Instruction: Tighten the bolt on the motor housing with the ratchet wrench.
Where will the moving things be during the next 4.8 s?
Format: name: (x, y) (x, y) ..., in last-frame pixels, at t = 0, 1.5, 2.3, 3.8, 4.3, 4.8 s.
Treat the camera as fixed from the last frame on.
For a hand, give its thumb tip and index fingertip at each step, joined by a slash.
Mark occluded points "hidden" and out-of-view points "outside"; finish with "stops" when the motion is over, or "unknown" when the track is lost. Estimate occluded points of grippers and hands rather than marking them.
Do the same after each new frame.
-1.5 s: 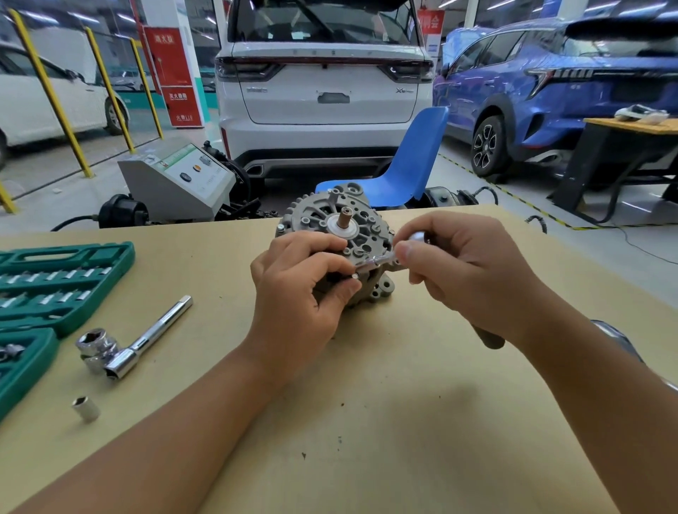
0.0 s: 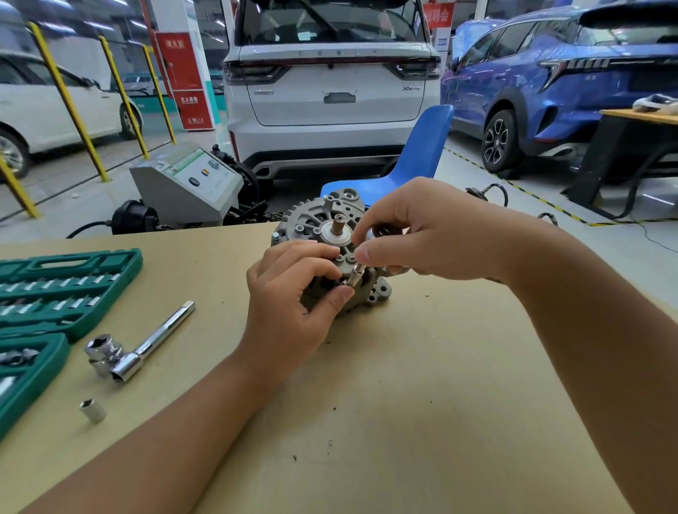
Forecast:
ratchet wrench with dark handle: (381, 233) (349, 239) (370, 245) (387, 233) (397, 231) (402, 233)
left hand: (346, 288)/(335, 277) (357, 258)/(345, 277) (327, 276)/(296, 217) (395, 252)/(374, 249) (403, 254)/(386, 252) (396, 258)/(389, 259)
right hand: (355, 246)/(353, 253) (361, 249)/(364, 250) (361, 268)/(365, 257) (400, 251)/(426, 253) (397, 255)/(424, 245) (412, 241)/(409, 243)

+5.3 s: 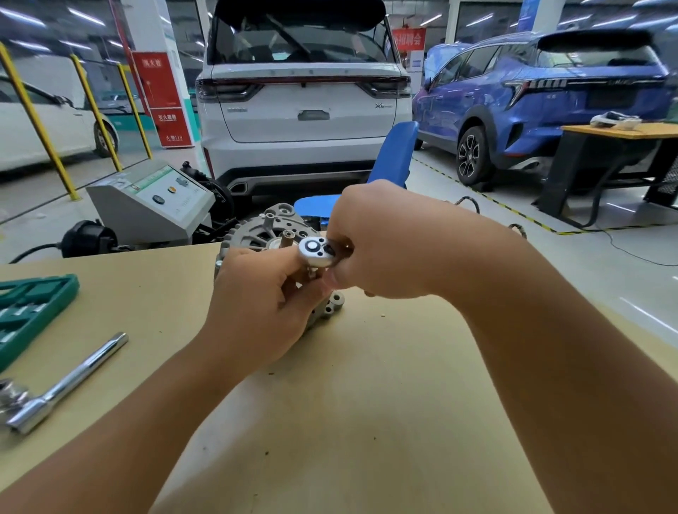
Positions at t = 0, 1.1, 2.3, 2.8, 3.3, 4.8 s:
ratchet wrench with dark handle: (319, 251) (319, 254) (323, 261) (333, 253) (329, 249) (331, 259)
right hand: (331, 269)/(345, 270) (329, 275)/(343, 268) (337, 290)/(365, 277) (324, 281)/(353, 265) (326, 274)/(350, 260) (317, 288)/(353, 271)

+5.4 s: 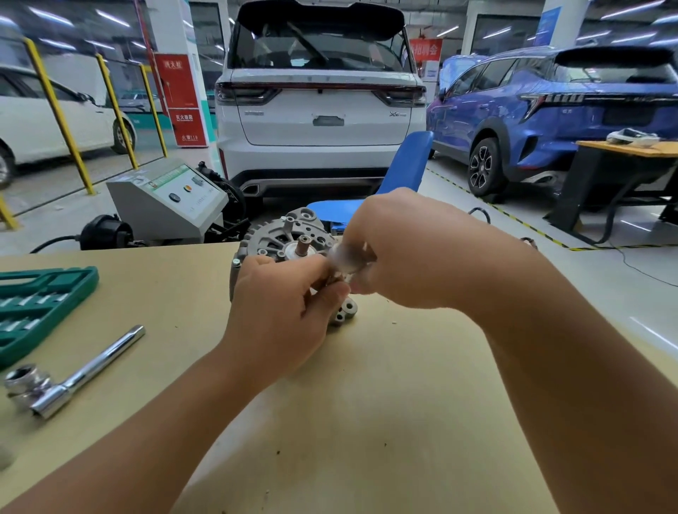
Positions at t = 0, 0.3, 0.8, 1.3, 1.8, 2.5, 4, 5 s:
ratchet wrench with dark handle: (347, 258) (349, 252) (342, 266) (342, 262) (341, 264) (344, 264) (338, 254) (328, 268)
left hand: (343, 285)/(339, 289) (347, 276)/(337, 288) (340, 286)/(328, 291) (344, 281)/(321, 294) (335, 273)/(320, 296) (344, 287)/(334, 287) (342, 284)/(326, 286) (340, 289)/(325, 286)
right hand: (349, 275)/(362, 272) (338, 279)/(365, 273) (356, 280)/(350, 274) (345, 278)/(362, 272) (318, 292)/(374, 267) (353, 286)/(366, 276) (350, 275)/(372, 273) (339, 291)/(359, 280)

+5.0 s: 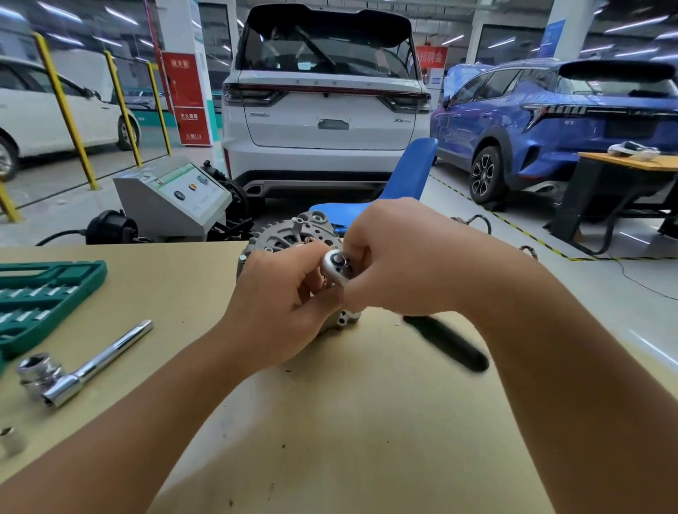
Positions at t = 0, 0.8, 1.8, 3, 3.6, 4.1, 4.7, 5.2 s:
ratchet wrench with dark handle: (338, 268) (341, 267) (343, 255) (345, 261) (347, 263) (346, 256) (349, 263) (345, 256)
right hand: (348, 290)/(368, 281) (361, 302)/(372, 294) (360, 265)/(373, 270) (348, 292)/(376, 286) (367, 264)/(365, 264) (352, 284)/(372, 278) (342, 295)/(363, 280) (366, 260)/(358, 269)

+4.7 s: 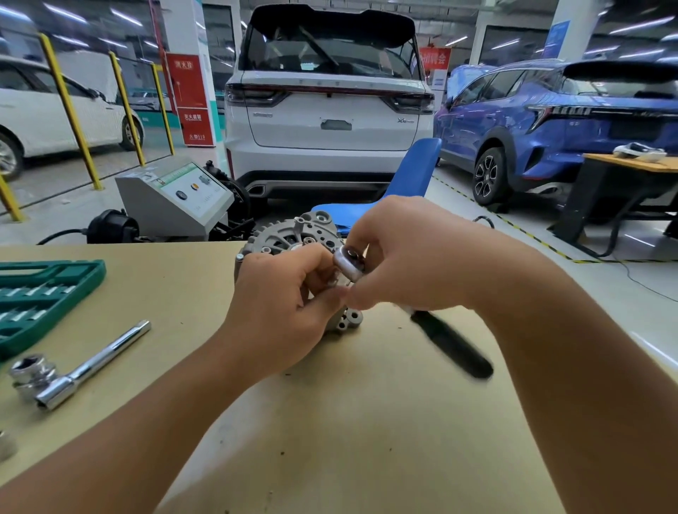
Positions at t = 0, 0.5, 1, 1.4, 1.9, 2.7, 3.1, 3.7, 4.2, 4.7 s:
ratchet wrench with dark handle: (351, 264) (347, 256) (338, 257) (340, 263) (336, 264) (331, 258) (338, 265) (342, 261) (333, 259) (341, 258)
left hand: (350, 292)/(340, 291) (345, 278)/(332, 284) (345, 285)/(330, 288) (344, 288)/(340, 291) (343, 291)/(335, 290) (341, 280)/(333, 278) (346, 287)/(334, 290) (344, 284)/(339, 290) (342, 281)/(332, 286) (348, 284)/(329, 286)
right hand: (344, 296)/(366, 282) (368, 261)/(360, 270) (344, 282)/(373, 278) (339, 290)/(377, 280) (348, 287)/(365, 284) (353, 266)/(350, 270) (354, 277)/(360, 281) (338, 293)/(383, 294) (340, 288)/(374, 285) (366, 259)/(355, 260)

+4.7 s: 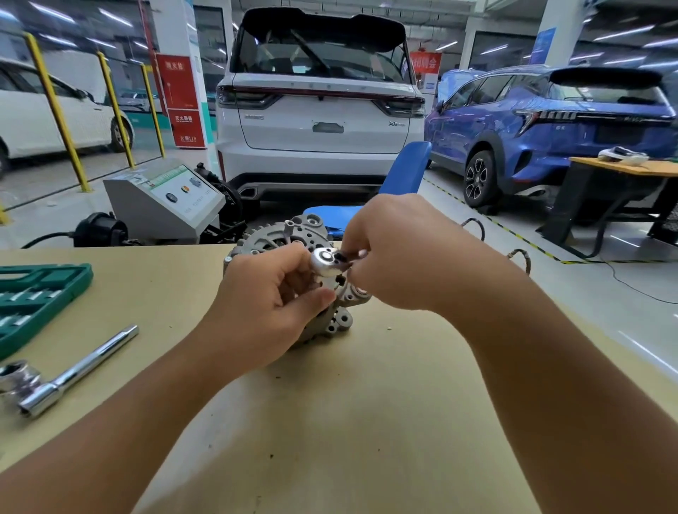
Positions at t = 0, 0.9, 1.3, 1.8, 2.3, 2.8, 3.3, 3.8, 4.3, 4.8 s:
ratchet wrench with dark handle: (329, 261) (326, 260) (323, 261) (314, 264) (333, 265) (323, 268) (322, 261) (333, 276) (323, 256) (317, 257)
left hand: (336, 287)/(318, 289) (329, 285)/(322, 293) (332, 289)/(317, 290) (329, 285)/(327, 288) (334, 294)/(324, 291) (328, 291)/(320, 298) (332, 289)/(319, 291) (325, 295)/(312, 298) (320, 312)/(308, 301) (306, 324)/(284, 310)
right hand: (354, 262)/(344, 263) (333, 277)/(360, 272) (327, 282)/(359, 271) (331, 279)/(347, 277) (349, 274)/(361, 270) (327, 285)/(361, 277) (337, 278)/(364, 274) (353, 281)/(355, 280) (332, 269)/(346, 268) (322, 277)/(334, 272)

